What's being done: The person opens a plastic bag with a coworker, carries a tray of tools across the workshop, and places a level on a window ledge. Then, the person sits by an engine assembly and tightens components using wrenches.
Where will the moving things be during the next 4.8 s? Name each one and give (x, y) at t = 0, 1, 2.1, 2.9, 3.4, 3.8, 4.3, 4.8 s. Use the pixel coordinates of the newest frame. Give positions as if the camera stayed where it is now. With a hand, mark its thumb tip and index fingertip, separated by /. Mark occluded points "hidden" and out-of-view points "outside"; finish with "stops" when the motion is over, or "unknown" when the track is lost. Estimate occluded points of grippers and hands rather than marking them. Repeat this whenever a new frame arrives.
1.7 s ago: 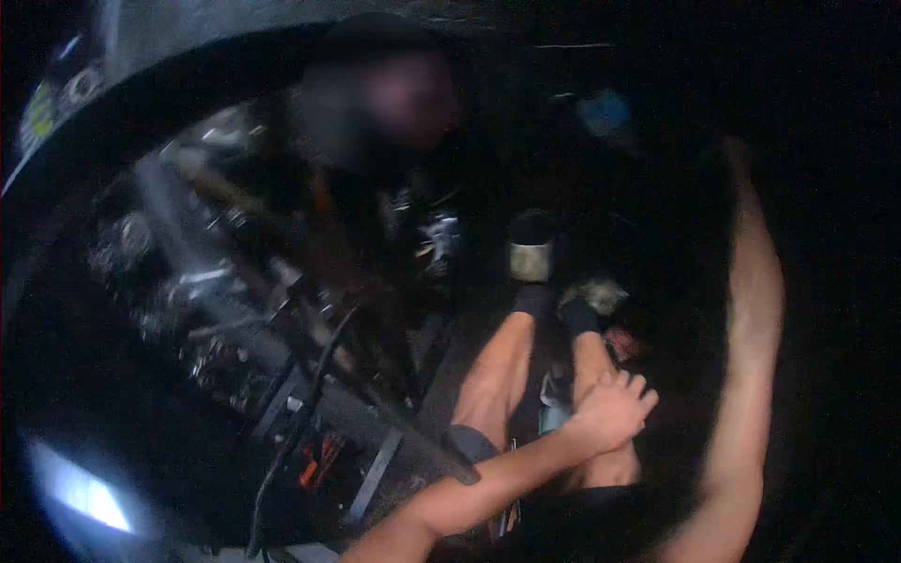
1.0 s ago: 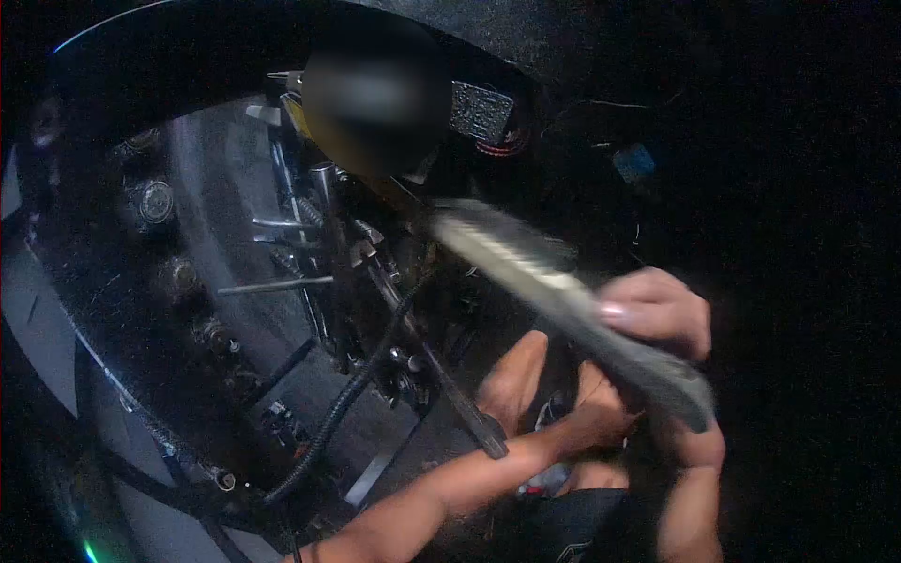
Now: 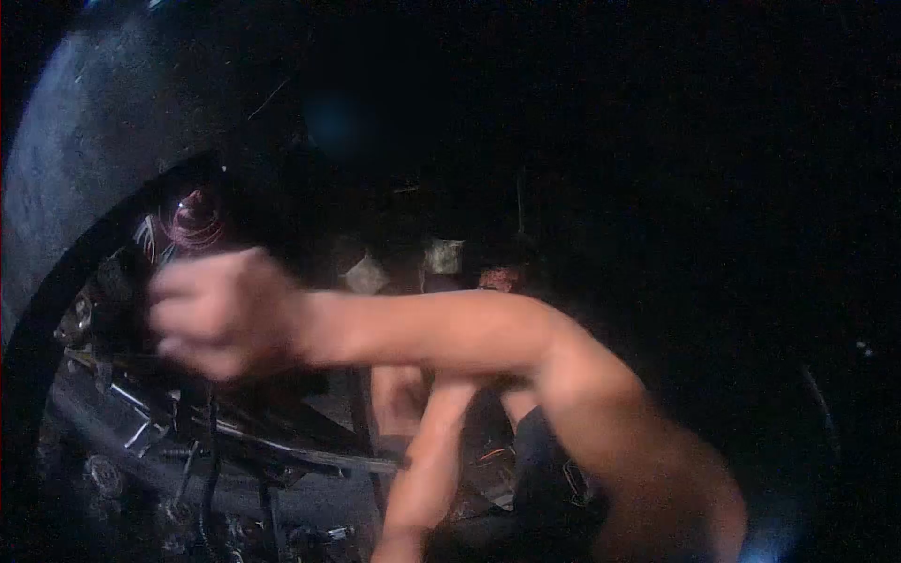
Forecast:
long dark-handled metal snips: hidden hidden (445, 126) (117, 362) (89, 330) hidden hidden hidden
bunch of steel wrenches: hidden (470, 177) (465, 99) (115, 357) (105, 335) (414, 134) hidden hidden
left hand: (502, 342)/(495, 321) (527, 331)/(520, 303) (526, 334)/(519, 305) (519, 332)/(513, 306) (519, 330)/(513, 304) (519, 339)/(512, 311) (523, 340)/(516, 312) (525, 332)/(517, 305)
right hand: (178, 349)/(185, 326) (467, 196)/(477, 177) (441, 136)/(451, 109) (127, 389)/(119, 364) (87, 369)/(64, 356) (409, 142)/(412, 138) (499, 131)/(512, 128) (493, 147)/(501, 136)

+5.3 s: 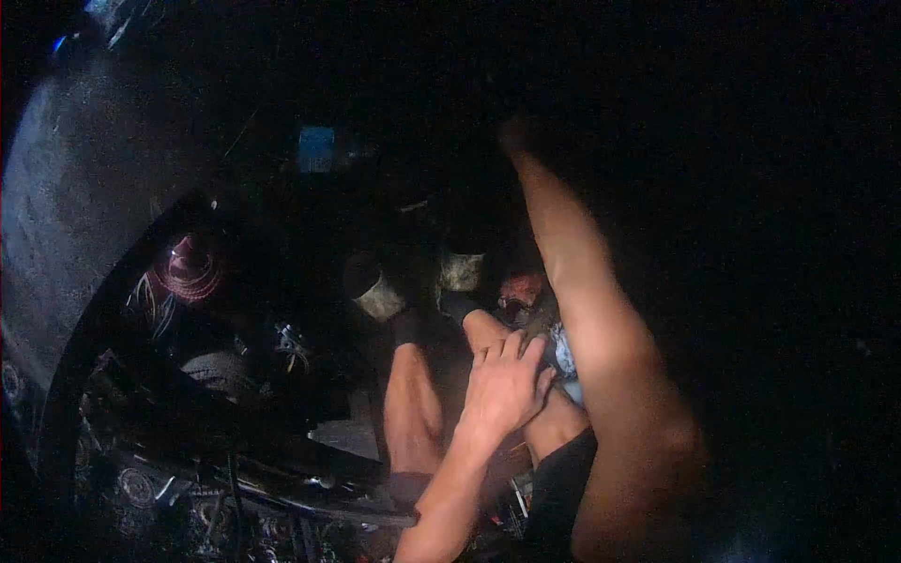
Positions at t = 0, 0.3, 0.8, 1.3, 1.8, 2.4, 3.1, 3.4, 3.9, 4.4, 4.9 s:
bunch of steel wrenches: hidden (471, 148) (474, 214) (517, 189) (515, 194) (510, 179) (368, 290) (228, 519) (164, 465) (164, 449) (197, 493)
left hand: (549, 371)/(538, 339) (550, 372)/(541, 341) (546, 367)/(539, 339) (546, 368)/(537, 338) (546, 366)/(536, 333) (539, 365)/(529, 335) (527, 379)/(518, 357) (529, 387)/(521, 365) (535, 393)/(529, 374) (534, 408)/(529, 390) (522, 416)/(513, 398)
right hand: (506, 113)/(517, 101) (476, 166)/(481, 153) (477, 224)/(489, 217) (503, 199)/(514, 201) (499, 208)/(524, 203) (489, 190)/(510, 183) (430, 331)/(420, 286) (225, 524)/(208, 521) (171, 495)/(148, 482) (170, 455)/(150, 448) (210, 484)/(185, 478)

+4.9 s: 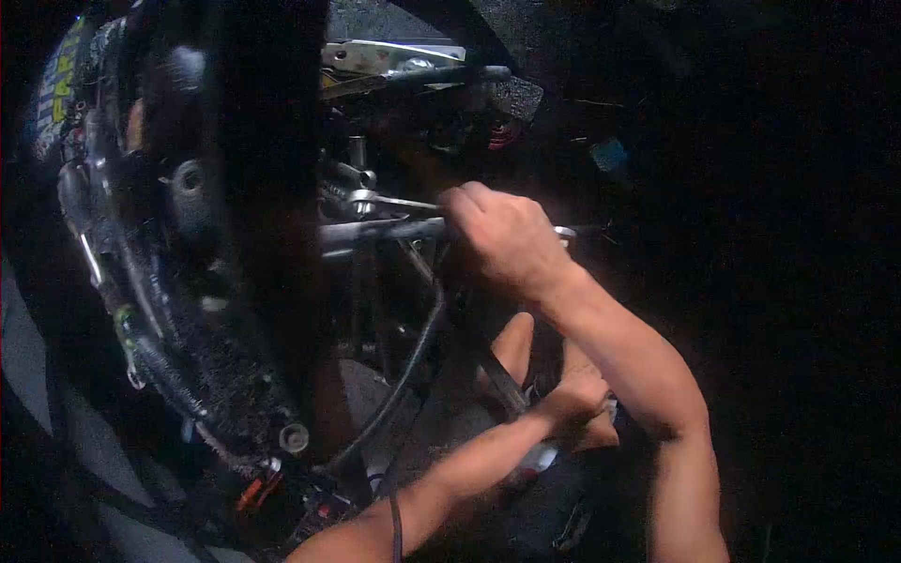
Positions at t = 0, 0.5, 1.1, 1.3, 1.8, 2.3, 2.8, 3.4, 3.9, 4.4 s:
bunch of steel wrenches: (439, 221) (517, 279) (714, 458) hidden (199, 482) (202, 487) (199, 483) hidden hidden hidden
left hand: (611, 399)/(614, 384) (595, 452)/(603, 430) (571, 530)/(586, 504) outside/(531, 551) outside outside outside outside (640, 431)/(640, 413) (619, 382)/(622, 363)
right hand: (463, 229)/(449, 202) (393, 202)/(397, 184) (708, 474)/(703, 464) outside (250, 514)/(239, 496) (242, 515)/(227, 478) (231, 531)/(202, 488) (715, 440)/(732, 400) (643, 359)/(650, 358) (630, 255)/(628, 260)

